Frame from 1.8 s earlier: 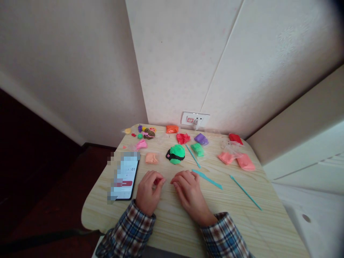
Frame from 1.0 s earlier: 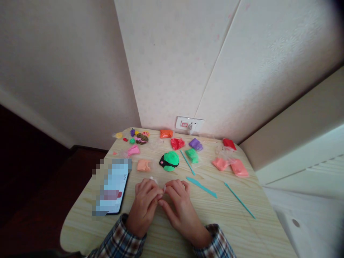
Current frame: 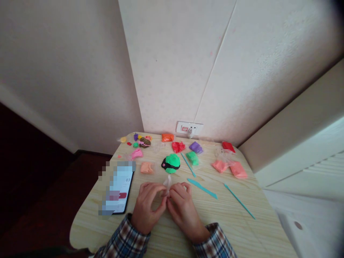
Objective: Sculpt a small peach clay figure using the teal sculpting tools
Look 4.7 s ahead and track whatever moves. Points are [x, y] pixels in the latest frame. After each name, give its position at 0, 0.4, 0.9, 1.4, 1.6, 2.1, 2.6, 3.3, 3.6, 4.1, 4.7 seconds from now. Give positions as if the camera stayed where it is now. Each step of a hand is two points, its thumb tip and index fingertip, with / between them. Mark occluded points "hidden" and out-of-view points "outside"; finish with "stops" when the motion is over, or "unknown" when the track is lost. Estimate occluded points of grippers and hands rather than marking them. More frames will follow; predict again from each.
clear bag of white clay: [167, 188] [172, 187] [170, 189] [174, 189] [169, 192] [165, 191] [162, 189] [165, 189] [164, 189] [166, 191] [167, 196]
left hand: [162, 194]/[167, 192] [161, 195]/[169, 192] [155, 195]/[167, 190] [167, 204]/[170, 180] [168, 199]/[167, 178] [165, 195]/[169, 179] [167, 196]/[165, 180] [159, 186]/[160, 180] [157, 185]/[159, 181] [159, 187]/[158, 186] [162, 192]/[161, 191]
right hand: [169, 197]/[164, 201] [167, 197]/[164, 204] [167, 202]/[163, 205] [178, 189]/[177, 198] [175, 191]/[174, 200] [174, 193]/[173, 194] [174, 191]/[172, 190] [178, 187]/[173, 188] [175, 189]/[169, 188] [176, 190]/[167, 186] [171, 192]/[164, 186]

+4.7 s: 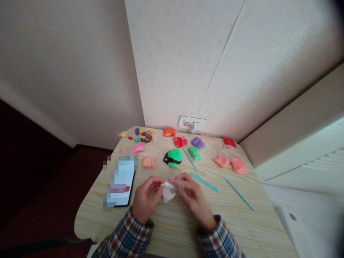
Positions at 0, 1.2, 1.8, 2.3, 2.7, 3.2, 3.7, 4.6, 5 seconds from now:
clear bag of white clay: [170, 190] [154, 184] [146, 179] stops
small peach clay piece: [180, 191] [180, 191] [180, 191] [181, 187] [182, 189] [180, 187] [177, 184] [178, 187] [179, 188]
small white clay piece: hidden [195, 174] [190, 183] [192, 183] [192, 183] [191, 184] [191, 185] [194, 184] hidden
left hand: [165, 187]/[164, 186] [150, 179]/[152, 175] [171, 188]/[177, 182] [182, 187]/[182, 190] [186, 188]/[182, 194] [183, 186]/[183, 189] [181, 187]/[183, 182] [180, 187]/[184, 187] [181, 189]/[186, 188]
right hand: [175, 187]/[167, 180] [199, 174]/[195, 171] [191, 181]/[191, 183] [193, 184]/[189, 183] [193, 190]/[188, 183] [191, 189]/[186, 183] [191, 186]/[188, 186] [195, 185]/[190, 182] [195, 185]/[195, 190]

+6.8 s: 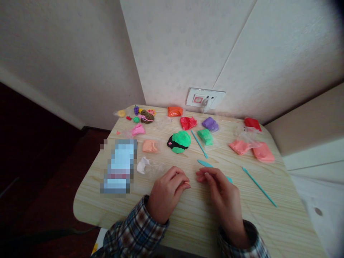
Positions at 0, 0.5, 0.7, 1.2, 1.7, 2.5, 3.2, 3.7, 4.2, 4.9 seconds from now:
small peach clay piece: [187, 183] [185, 180] [185, 183] [187, 176] [190, 185] [194, 198] [195, 193] hidden hidden hidden
left hand: [189, 183]/[189, 185] [189, 182]/[190, 181] [191, 182]/[187, 186] [194, 181]/[190, 175] [196, 186]/[191, 190] [202, 201]/[195, 199] [200, 193]/[197, 197] [180, 160]/[198, 158] [164, 164]/[196, 159] [175, 167]/[197, 165]
right hand: [207, 174]/[201, 173] [207, 176]/[201, 173] [204, 177]/[203, 178] [202, 175]/[195, 171] [194, 191]/[186, 181] [191, 202]/[186, 195] [193, 198]/[189, 189] [197, 186]/[187, 175] [170, 257]/[165, 196] [195, 192]/[187, 187]

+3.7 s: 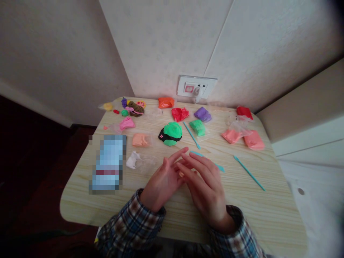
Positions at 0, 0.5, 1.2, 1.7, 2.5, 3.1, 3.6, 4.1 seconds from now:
small peach clay piece: hidden hidden hidden hidden [181, 177] [178, 172] [176, 168] [173, 170]
left hand: [168, 153]/[188, 149] [153, 158]/[186, 151] [164, 161]/[187, 157] [189, 232]/[183, 184] [179, 179]/[183, 179] [167, 172]/[171, 171] [167, 173]/[172, 170] [169, 173]/[175, 167]
right hand: [187, 177]/[177, 168] [159, 250]/[154, 190] [185, 184]/[177, 179] [178, 217]/[169, 201] [184, 178]/[182, 177] [188, 188]/[175, 171] stops

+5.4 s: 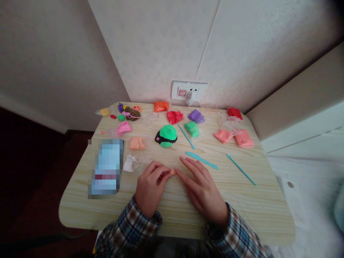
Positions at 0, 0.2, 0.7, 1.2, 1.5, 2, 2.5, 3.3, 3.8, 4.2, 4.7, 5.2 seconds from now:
small peach clay piece: [172, 172] [174, 174] [178, 176] [176, 179] [176, 182] [176, 182] [178, 181] [177, 185] [178, 182] [177, 184] [180, 183] [179, 186]
left hand: [170, 171]/[171, 174] [171, 172]/[175, 173] [176, 176]/[180, 176] [178, 179]/[172, 166] [182, 184]/[175, 168] [180, 183]/[174, 163] [182, 182]/[177, 166] [181, 184]/[179, 167] [181, 180]/[180, 161] [180, 181]/[180, 162] [182, 183]/[181, 163] [183, 187]/[181, 165]
right hand: [188, 183]/[173, 169] [181, 181]/[173, 168] [178, 176]/[180, 178] [179, 181]/[175, 175] [177, 185]/[173, 177] [178, 184]/[174, 179] [178, 185]/[174, 176] [178, 187]/[173, 177] [181, 183]/[176, 175] [179, 187]/[174, 176] [181, 186]/[176, 175] [181, 188]/[177, 178]

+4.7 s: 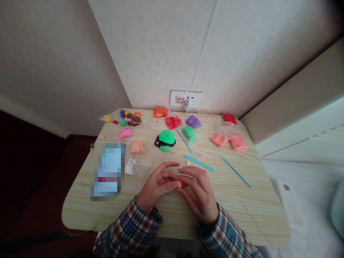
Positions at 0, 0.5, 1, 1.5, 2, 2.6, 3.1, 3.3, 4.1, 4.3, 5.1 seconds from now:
left hand: [181, 184]/[179, 166] [182, 187]/[180, 167] [181, 187]/[180, 169] [181, 182]/[178, 169] [182, 182]/[177, 176] [182, 181]/[176, 181] [180, 182]/[177, 180] [179, 181]/[177, 181] [179, 181]/[177, 182] [179, 181]/[177, 179] [179, 181]/[178, 184]

